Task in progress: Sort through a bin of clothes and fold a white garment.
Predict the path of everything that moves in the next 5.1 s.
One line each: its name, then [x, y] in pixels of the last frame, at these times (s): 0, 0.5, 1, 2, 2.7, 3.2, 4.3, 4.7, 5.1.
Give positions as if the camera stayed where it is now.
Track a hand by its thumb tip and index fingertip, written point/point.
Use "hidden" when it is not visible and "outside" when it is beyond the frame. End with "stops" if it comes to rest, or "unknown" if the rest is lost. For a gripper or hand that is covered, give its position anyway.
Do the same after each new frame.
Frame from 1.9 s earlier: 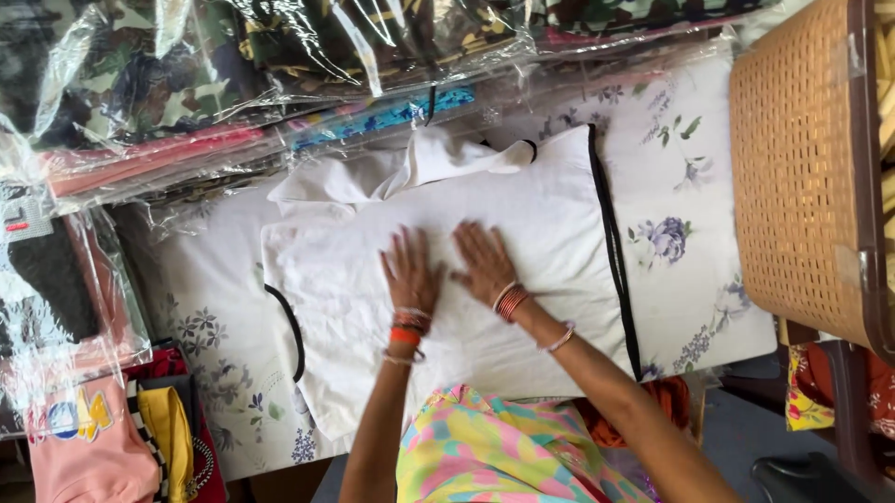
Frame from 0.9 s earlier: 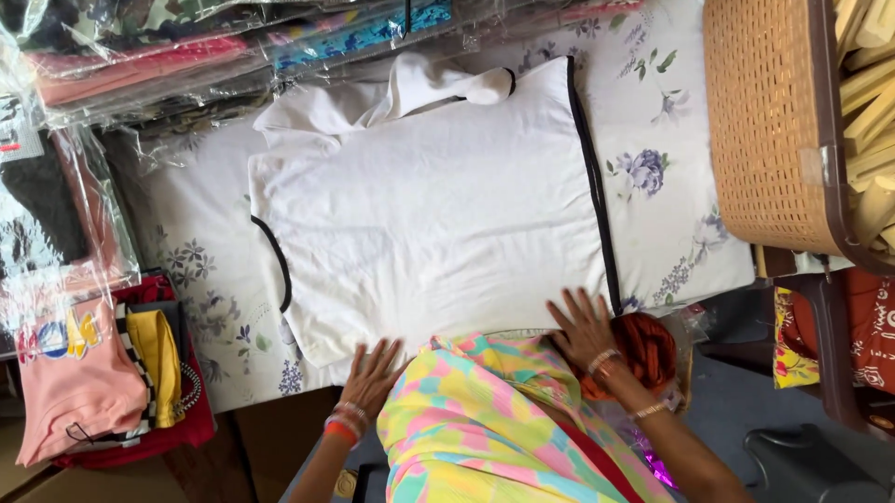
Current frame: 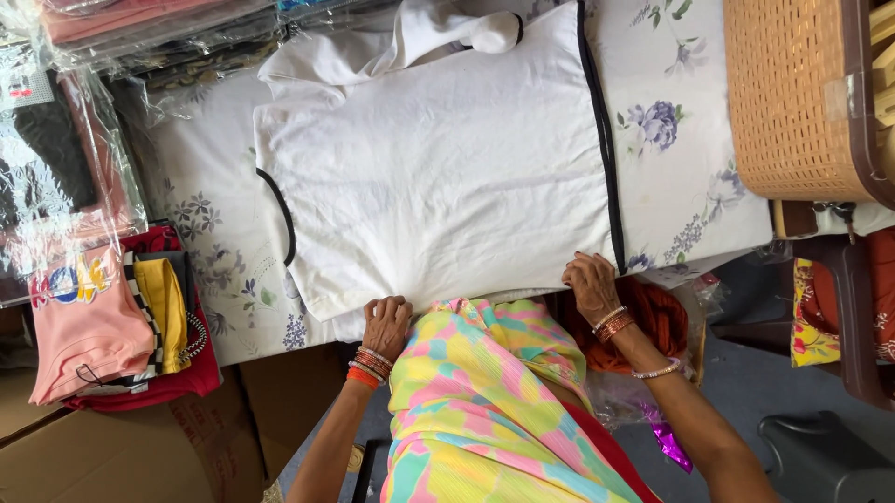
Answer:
left hand: [405, 319]/[409, 306] [403, 319]/[410, 305] [409, 318]/[409, 306] [406, 316]/[408, 306] [529, 297]/[531, 284] [533, 292]/[524, 290] [381, 200]/[347, 173] [443, 164]/[423, 131] [348, 133]/[316, 121]
right hand: [570, 277]/[567, 278] [575, 288]/[575, 286] [598, 269]/[618, 257] [619, 272]/[619, 275] [598, 144]/[599, 142] [524, 57]/[513, 39] [564, 187]/[584, 151] [474, 181]/[485, 139] [542, 64]/[568, 30]

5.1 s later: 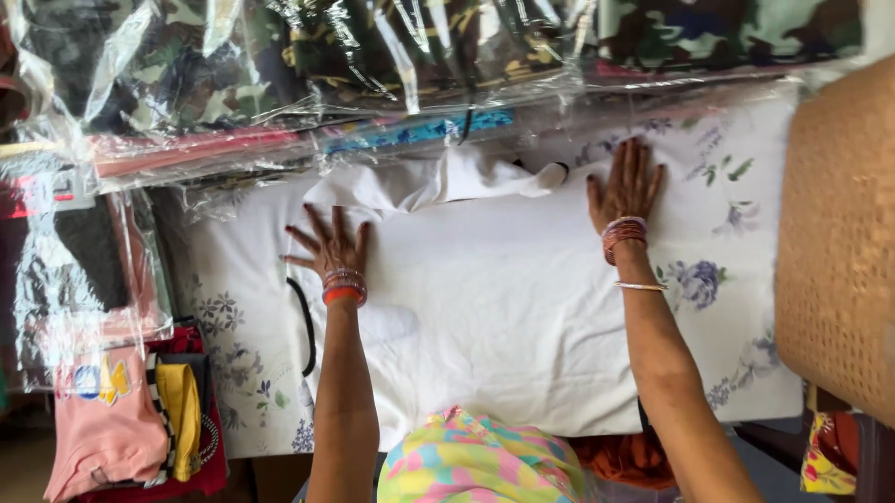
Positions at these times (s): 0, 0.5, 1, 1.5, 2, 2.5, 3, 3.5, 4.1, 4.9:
left hand: [368, 223]/[335, 203] [392, 232]/[358, 207] [320, 253]/[292, 231] [446, 353]/[424, 319] [340, 346]/[311, 331] [323, 367]/[289, 354] [315, 388]/[310, 397] [318, 386]/[289, 381] [329, 372]/[301, 352] [308, 322]/[274, 308]
right hand: [590, 178]/[625, 142] [552, 201]/[596, 165] [617, 259]/[663, 234] [516, 342]/[550, 303] [600, 351]/[644, 330] [615, 318]/[657, 290] [585, 351]/[623, 321] [557, 349]/[592, 324] [607, 381]/[646, 355] [593, 293]/[623, 255]

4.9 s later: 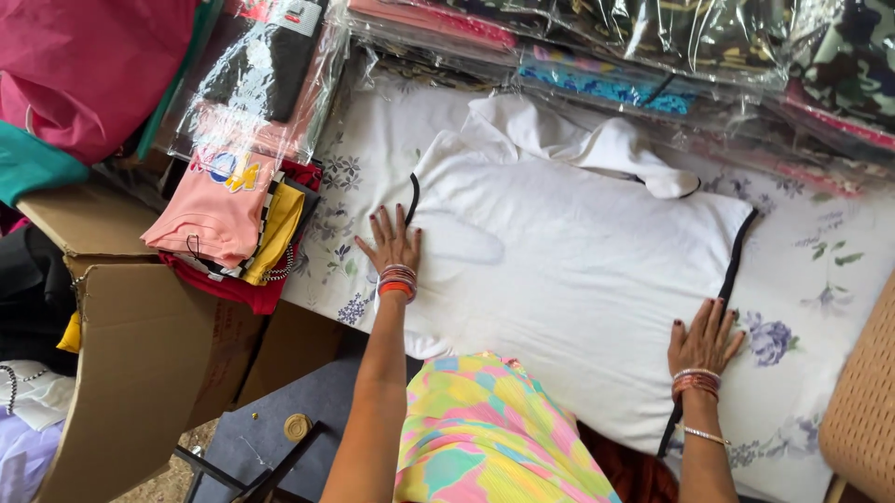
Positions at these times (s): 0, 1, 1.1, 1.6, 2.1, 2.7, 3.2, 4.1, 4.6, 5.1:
white long-sleeved shirt with black trim: [559, 272] [559, 272] [559, 272] [559, 272] [559, 272] [562, 270] [571, 270] [555, 254] [553, 251] [566, 259]
left hand: [423, 230]/[403, 205] [446, 143]/[434, 119] [447, 149]/[435, 124] [345, 351]/[332, 336] [380, 365]/[371, 349] [401, 365]/[395, 370] [335, 355]/[341, 294] [425, 234]/[420, 225] [405, 262]/[395, 254] [405, 282]/[396, 266]
right hand: [671, 317]/[711, 297] [689, 232]/[729, 212] [691, 231]/[731, 213] [650, 386]/[690, 364] [634, 463]/[655, 428] [661, 444]/[662, 426] [676, 384]/[684, 379] [680, 357]/[689, 362] [696, 353]/[702, 357] [697, 370]/[722, 365]

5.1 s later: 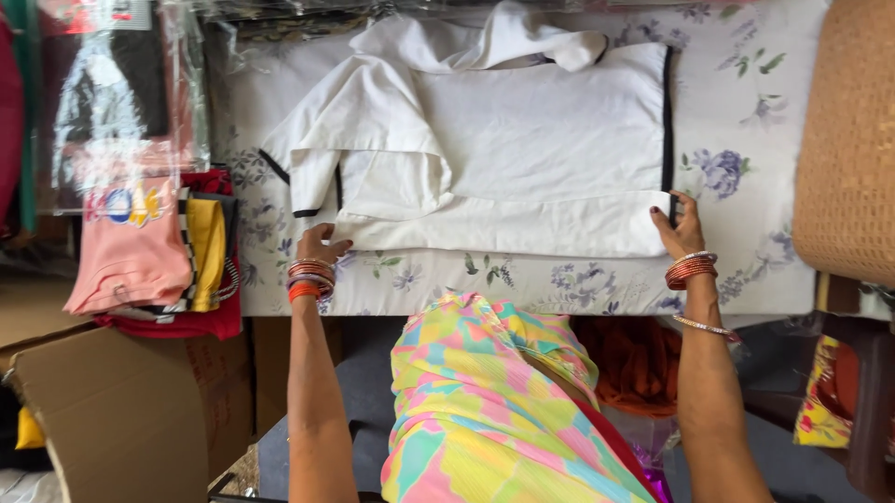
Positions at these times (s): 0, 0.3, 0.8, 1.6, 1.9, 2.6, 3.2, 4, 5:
white long-sleeved shirt with black trim: [492, 154] [494, 150] [491, 152] [486, 155] [486, 155] [486, 155] [486, 155] [476, 170] [465, 156]
left hand: [349, 241]/[335, 230] [346, 232]/[344, 238] [337, 236]/[336, 244] [349, 248]/[333, 229] [468, 259]/[463, 221] [391, 239]/[362, 218] [364, 257]/[334, 238] [366, 225]/[396, 235] [364, 231]/[394, 246]
right hand: [653, 209]/[675, 195] [654, 246]/[679, 230] [664, 230]/[677, 220] [655, 240]/[682, 225] [532, 277]/[544, 236] [610, 223]/[644, 187] [599, 257]/[627, 224] [443, 220]/[430, 215] [517, 14]/[521, 14]

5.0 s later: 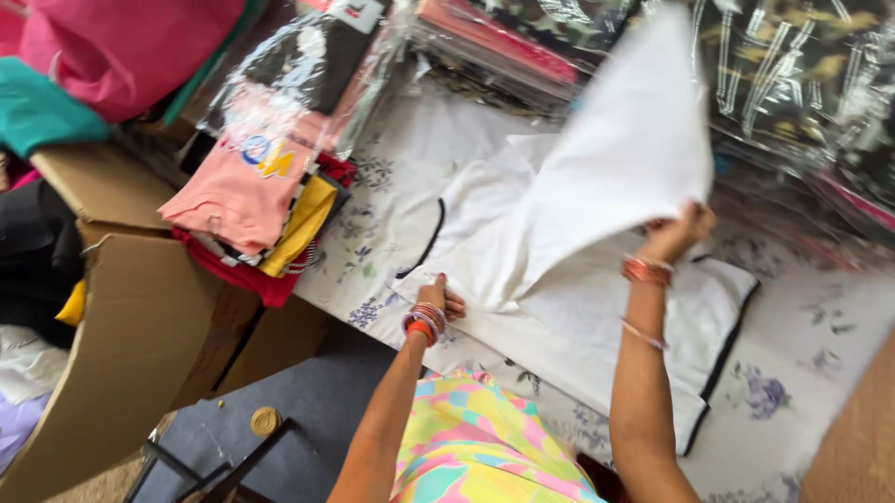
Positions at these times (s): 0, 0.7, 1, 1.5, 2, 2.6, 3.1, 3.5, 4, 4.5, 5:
white long-sleeved shirt with black trim: [573, 272] [590, 291] [586, 280] [596, 285] [594, 280] [592, 273] [593, 278] [604, 288] [616, 291] [596, 285] [596, 285]
left hand: [441, 274]/[459, 302] [447, 267]/[462, 295] [461, 255]/[483, 279] [456, 228]/[488, 251] [455, 251]/[451, 234] [443, 258]/[441, 256] [482, 267]/[474, 251] [456, 271]/[451, 256] [464, 284]/[454, 261] [550, 346]/[573, 319] [433, 243]/[431, 216]
right hand: [689, 201]/[688, 201] [727, 289]/[736, 253] [719, 244]/[710, 226] [769, 293]/[776, 296] [681, 374]/[699, 367] [689, 380]/[696, 372] [688, 370]/[699, 360] [666, 421]/[691, 408] [674, 433]/[692, 424] [598, 356]/[627, 333] [651, 362]/[685, 345]

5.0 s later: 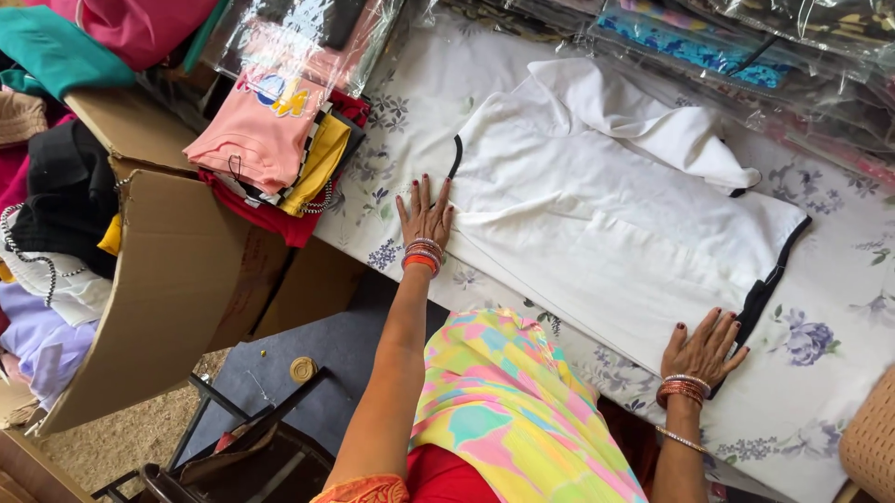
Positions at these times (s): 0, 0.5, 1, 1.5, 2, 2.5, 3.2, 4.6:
white long-sleeved shirt with black trim: [608, 224] [608, 224] [608, 224] [622, 245] [619, 242] [617, 233] [619, 250] [617, 294]
left hand: [449, 207]/[446, 179] [490, 215]/[484, 176] [530, 174]/[536, 150] [520, 149]/[512, 118] [520, 144]/[509, 135] [515, 141]/[510, 110] [505, 150]/[498, 139] [442, 203]/[448, 184]
right hand: [682, 324]/[720, 306] [663, 318]/[698, 299] [699, 262]/[684, 250] [742, 221]/[751, 216] [737, 251]/[746, 239] [740, 278]/[742, 268] [741, 292]/[746, 286] [701, 374]/[696, 357]

